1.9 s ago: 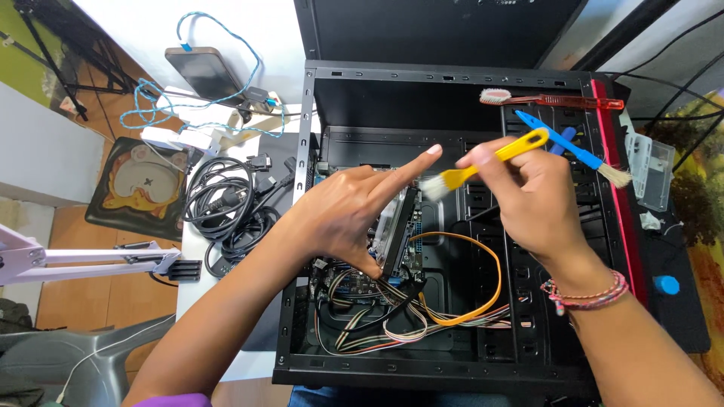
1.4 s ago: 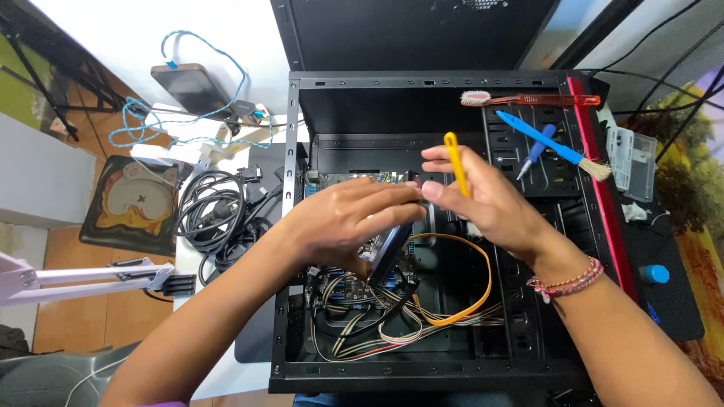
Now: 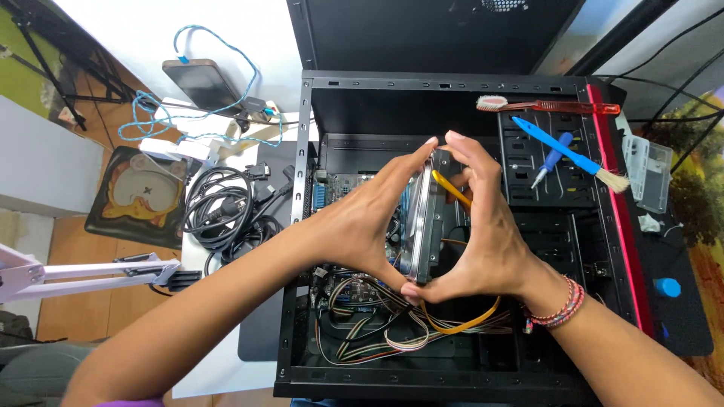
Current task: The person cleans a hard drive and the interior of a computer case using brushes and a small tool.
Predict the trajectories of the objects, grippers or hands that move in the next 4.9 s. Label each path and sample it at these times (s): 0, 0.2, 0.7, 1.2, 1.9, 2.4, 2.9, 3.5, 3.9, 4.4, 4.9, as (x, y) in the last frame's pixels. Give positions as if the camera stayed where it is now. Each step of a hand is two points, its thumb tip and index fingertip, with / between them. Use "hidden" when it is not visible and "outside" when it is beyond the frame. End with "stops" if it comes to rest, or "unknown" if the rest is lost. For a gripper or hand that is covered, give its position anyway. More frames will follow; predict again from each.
yellow-handled brush: (455, 192) (456, 191) (524, 172) (459, 238) (471, 223) (487, 187) (493, 175) (513, 157) (503, 169) (505, 159) (506, 158)
silver and black hard drive: (425, 217) (429, 215) (410, 225) (404, 222) (402, 228) (399, 233) stops
left hand: (414, 296)/(426, 141) (419, 295)/(432, 133) (396, 295)/(420, 143) (386, 289)/(420, 150) (385, 291)/(421, 156) (380, 296)/(424, 160) (377, 295)/(423, 164) (376, 295)/(425, 163) (380, 297)/(427, 164) (377, 296)/(425, 162) (376, 293)/(423, 163)
right hand: (408, 294)/(457, 138) (411, 292)/(456, 136) (498, 158)/(464, 159) (444, 257)/(428, 259) (461, 220)/(443, 221) (461, 200)/(447, 198) (476, 177)/(459, 178) (490, 155)/(478, 154) (488, 163)/(470, 166) (498, 145)/(477, 162) (491, 152)/(477, 158)

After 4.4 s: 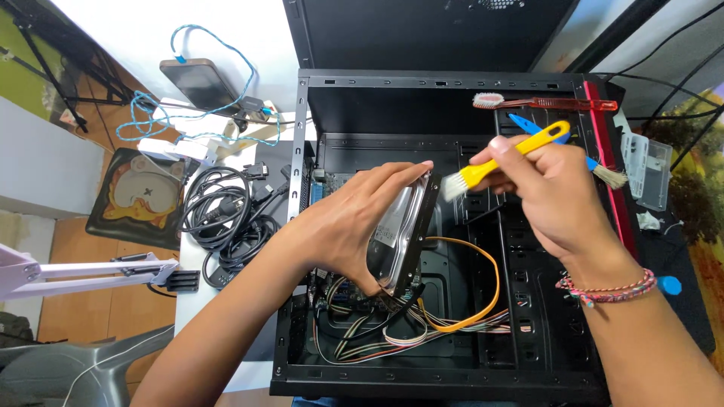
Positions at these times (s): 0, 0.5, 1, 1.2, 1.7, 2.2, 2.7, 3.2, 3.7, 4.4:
yellow-handled brush: (505, 157) (506, 156) (446, 250) (494, 164) (488, 174) (497, 158) (466, 181) (469, 188) (439, 198) (462, 225)
silver and black hard drive: (404, 235) (401, 236) (402, 234) (399, 236) (400, 238) (409, 238) (415, 241) (426, 219) (408, 230) (405, 234)
left hand: (378, 296)/(425, 161) (376, 294)/(423, 162) (375, 296)/(423, 162) (374, 294)/(421, 163) (379, 295)/(424, 165) (374, 295)/(427, 164) (373, 296)/(443, 182) (405, 307)/(422, 168) (407, 291)/(417, 171) (390, 288)/(404, 188)
right hand: (498, 143)/(477, 161) (491, 150)/(477, 156) (432, 262)/(424, 265) (469, 172)/(459, 176) (469, 174)/(456, 175) (484, 152)/(462, 163) (430, 227)/(420, 171) (410, 268)/(427, 167) (399, 295)/(414, 173) (455, 221)/(435, 240)

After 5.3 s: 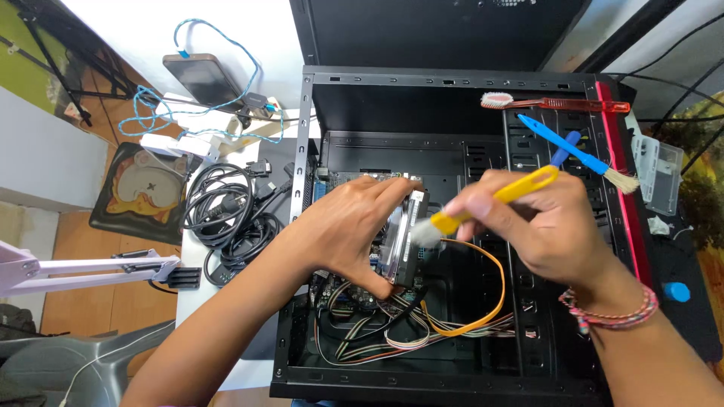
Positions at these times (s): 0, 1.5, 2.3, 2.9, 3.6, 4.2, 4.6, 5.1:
yellow-handled brush: (485, 205) (482, 200) (483, 188) (502, 168) (481, 183) (472, 185) (478, 183) (466, 201)
silver and black hard drive: (405, 237) (401, 248) (398, 249) (399, 249) (405, 248) (408, 249) (414, 243) (424, 222)
left hand: (391, 288)/(407, 188) (382, 294)/(411, 195) (383, 291)/(404, 195) (378, 294)/(411, 195) (377, 279)/(441, 228) (376, 272)/(443, 232) (379, 266)/(442, 231) (409, 244)/(457, 251)
right hand: (476, 193)/(457, 204) (479, 191)/(455, 199) (477, 181)/(456, 186) (489, 166)/(467, 174) (464, 199)/(453, 167) (434, 214)/(443, 181) (448, 209)/(450, 175) (450, 176)/(428, 172)

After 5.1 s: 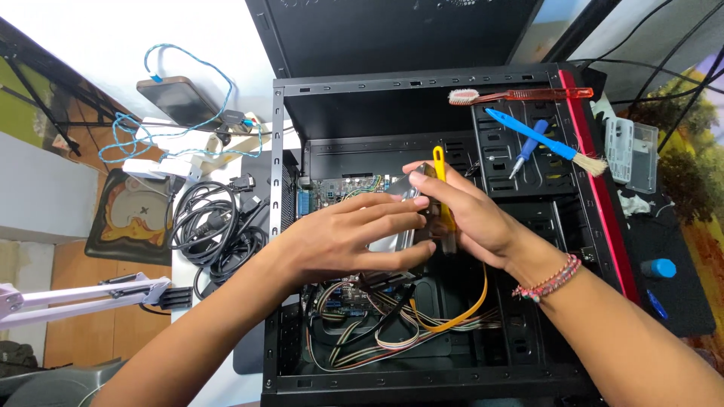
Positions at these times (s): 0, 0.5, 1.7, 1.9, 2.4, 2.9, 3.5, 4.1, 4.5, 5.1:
yellow-handled brush: (443, 198) (425, 174) (465, 178) (457, 179) (483, 155) (459, 197) (451, 185) (461, 201) (467, 212) (478, 169)
silver and black hard drive: (403, 223) (405, 235) (420, 219) (419, 219) (399, 220) (393, 225) (396, 224) stops
left hand: (389, 245)/(434, 248) (395, 251)/(434, 269) (422, 288)/(406, 185) (426, 281)/(403, 194) (391, 270)/(376, 185) (376, 274)/(381, 184) (373, 266)/(386, 183) (379, 266)/(380, 177) stops
right hand: (425, 175)/(405, 173) (417, 184)/(390, 193) (420, 217)/(429, 164) (418, 218)/(425, 163) (480, 139)/(457, 158) (450, 198)/(446, 190) (449, 199)/(440, 195) (456, 210)/(446, 209) (460, 214)/(453, 212) (471, 175)/(463, 166)

